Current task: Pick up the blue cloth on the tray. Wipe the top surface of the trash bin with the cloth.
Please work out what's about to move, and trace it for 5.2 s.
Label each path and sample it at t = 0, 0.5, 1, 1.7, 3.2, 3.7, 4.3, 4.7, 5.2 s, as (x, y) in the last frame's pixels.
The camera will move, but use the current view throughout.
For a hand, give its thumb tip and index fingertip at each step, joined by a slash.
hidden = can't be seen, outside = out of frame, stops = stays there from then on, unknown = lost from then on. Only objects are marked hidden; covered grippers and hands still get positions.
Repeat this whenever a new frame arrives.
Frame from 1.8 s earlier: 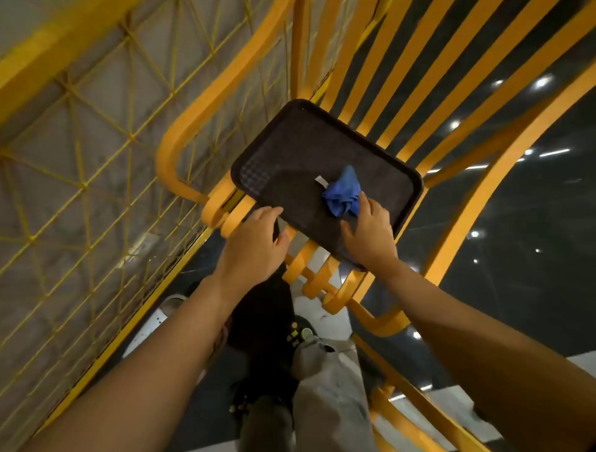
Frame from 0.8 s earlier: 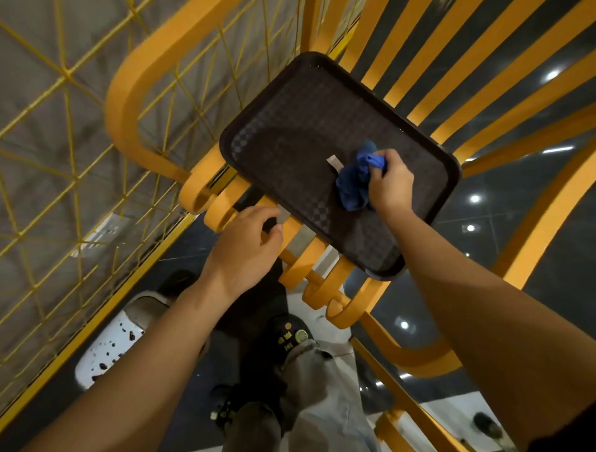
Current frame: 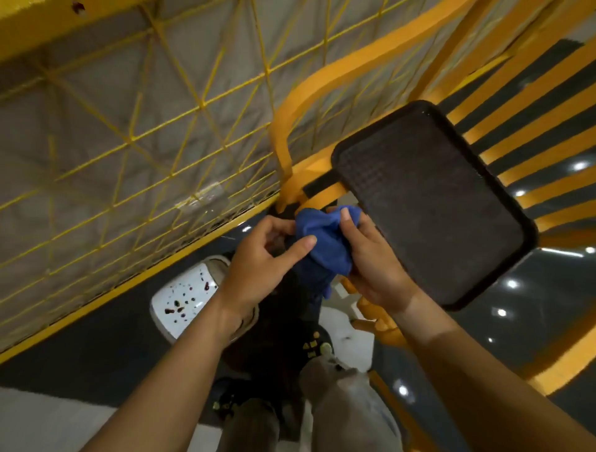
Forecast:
blue cloth: (323, 244) (218, 275) (212, 330) (162, 420) (233, 311) (217, 280) (220, 289) (212, 299) (209, 291)
left hand: (313, 241)/(304, 231) (207, 278)/(207, 279) (187, 329)/(194, 315) (115, 417)/(166, 391) (191, 321)/(174, 309) (210, 312)/(184, 284) stops
right hand: (341, 212)/(321, 218) (204, 291)/(204, 258) (187, 332)/(195, 321) (132, 417)/(139, 404) (224, 314)/(226, 298) (210, 292)/(207, 259) (223, 294)/(208, 277) (219, 303)/(203, 290) (215, 296)/(198, 279)

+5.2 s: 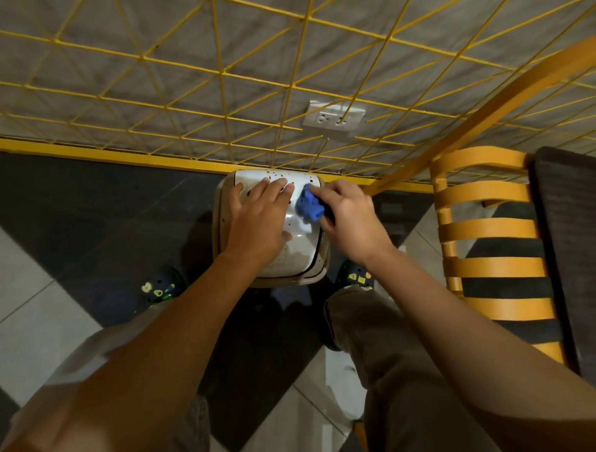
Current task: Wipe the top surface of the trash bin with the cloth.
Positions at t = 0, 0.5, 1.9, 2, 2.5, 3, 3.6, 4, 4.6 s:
blue cloth: (310, 205) (309, 191) (324, 225) (318, 220) (293, 195) (271, 178) (278, 192) (278, 177) (305, 163)
left hand: (289, 226)/(291, 176) (290, 226)/(291, 177) (308, 197)/(295, 167) (313, 191)/(302, 181) (276, 161)/(316, 180) (282, 185)/(267, 158) (287, 202)/(273, 180) (288, 186)/(270, 165) (314, 169)/(295, 150)
right hand: (319, 213)/(311, 182) (313, 196)/(311, 168) (336, 212)/(325, 200) (335, 203)/(317, 193) (310, 176)/(319, 158) (311, 219)/(312, 186) (312, 220)/(312, 187) stops

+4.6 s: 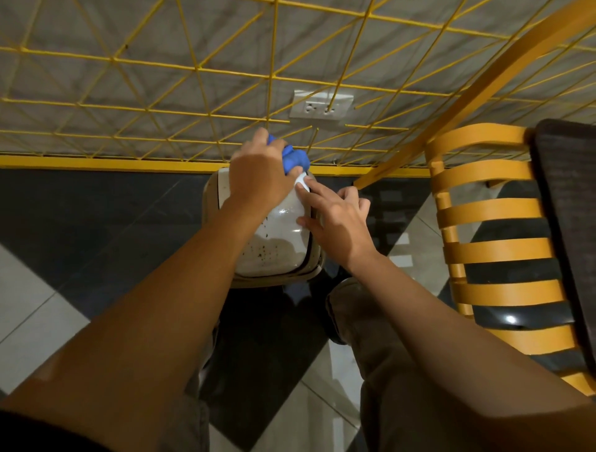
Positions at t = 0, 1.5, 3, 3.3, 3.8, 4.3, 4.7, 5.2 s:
blue cloth: (291, 157) (245, 185) (231, 183) (244, 229) (262, 254) (276, 248) (271, 241) (258, 265)
left hand: (299, 161)/(280, 144) (255, 188)/(227, 177) (244, 186)/(224, 169) (259, 235)/(237, 210) (271, 270)/(263, 234) (268, 271)/(277, 245) (279, 250)/(268, 218) (269, 298)/(231, 244)
right hand: (301, 217)/(296, 184) (302, 218)/(300, 183) (302, 217)/(300, 179) (301, 217)/(299, 181) (302, 217)/(299, 181) (301, 218)/(298, 182) (295, 209)/(306, 173) (232, 262)/(242, 258)

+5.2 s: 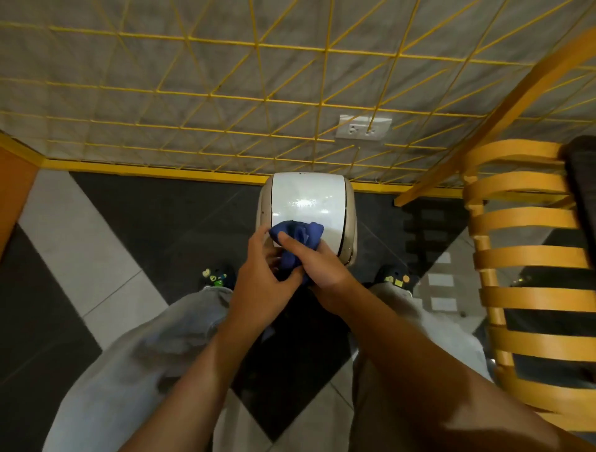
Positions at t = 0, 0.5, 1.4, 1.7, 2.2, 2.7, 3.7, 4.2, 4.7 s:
blue cloth: (297, 241) (322, 263) (282, 230) (282, 235) (287, 257) (287, 257) (309, 229) (281, 253) (318, 264)
left hand: (303, 266)/(278, 221) (263, 239)/(272, 221) (284, 181)/(289, 169) (283, 181)/(288, 170) (283, 182)/(288, 171) (283, 183)/(290, 172) (296, 184)/(303, 173) (303, 195)/(304, 173) (301, 194)/(305, 172)
right hand: (278, 236)/(285, 239) (309, 265)/(318, 260) (287, 239)/(281, 209) (289, 250)/(280, 218) (293, 264)/(286, 243) (296, 264)/(285, 243) (317, 241)/(314, 214) (291, 258)/(283, 238) (325, 266)/(323, 255)

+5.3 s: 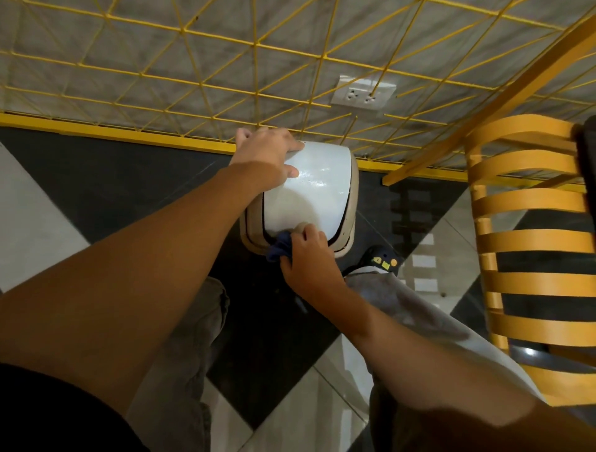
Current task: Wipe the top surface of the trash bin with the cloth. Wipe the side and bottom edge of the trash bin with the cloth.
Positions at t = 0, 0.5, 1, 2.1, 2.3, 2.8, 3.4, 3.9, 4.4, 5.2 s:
blue cloth: (280, 247) (351, 190) (359, 208) (374, 226) (361, 206) (355, 168) (381, 188) (304, 162) (351, 143) (330, 133)
left hand: (298, 165)/(304, 137) (297, 166)/(303, 137) (295, 169)/(300, 138) (329, 183)/(321, 138) (353, 202)/(355, 147) (344, 203)/(348, 150) (374, 160)/(347, 142) (295, 139)/(329, 145) (351, 143)/(358, 127) (328, 130)/(325, 136)
right hand: (286, 250)/(291, 235) (351, 197)/(368, 176) (357, 211)/(376, 197) (382, 224)/(384, 225) (374, 199)/(367, 201) (362, 163)/(353, 172) (398, 177)/(378, 178) (329, 165)/(334, 147) (307, 199)/(339, 154) (307, 198)/(338, 153)

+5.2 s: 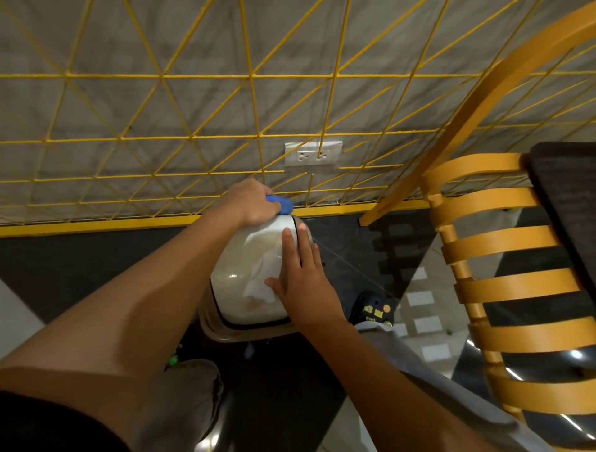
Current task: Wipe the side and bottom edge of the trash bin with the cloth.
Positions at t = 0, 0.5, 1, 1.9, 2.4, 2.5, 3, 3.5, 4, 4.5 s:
blue cloth: (279, 204) (279, 207) (189, 251) (190, 272) (191, 300) (199, 322) (254, 348) (253, 337) (273, 339) (292, 350)
left hand: (275, 203)/(276, 207) (276, 205)/(280, 196) (187, 249)/(183, 247) (193, 276)/(179, 265) (197, 304)/(184, 297) (206, 324)/(193, 317) (266, 354)/(249, 339) (258, 353)/(252, 323) (277, 351)/(271, 321) (297, 355)/(293, 341)

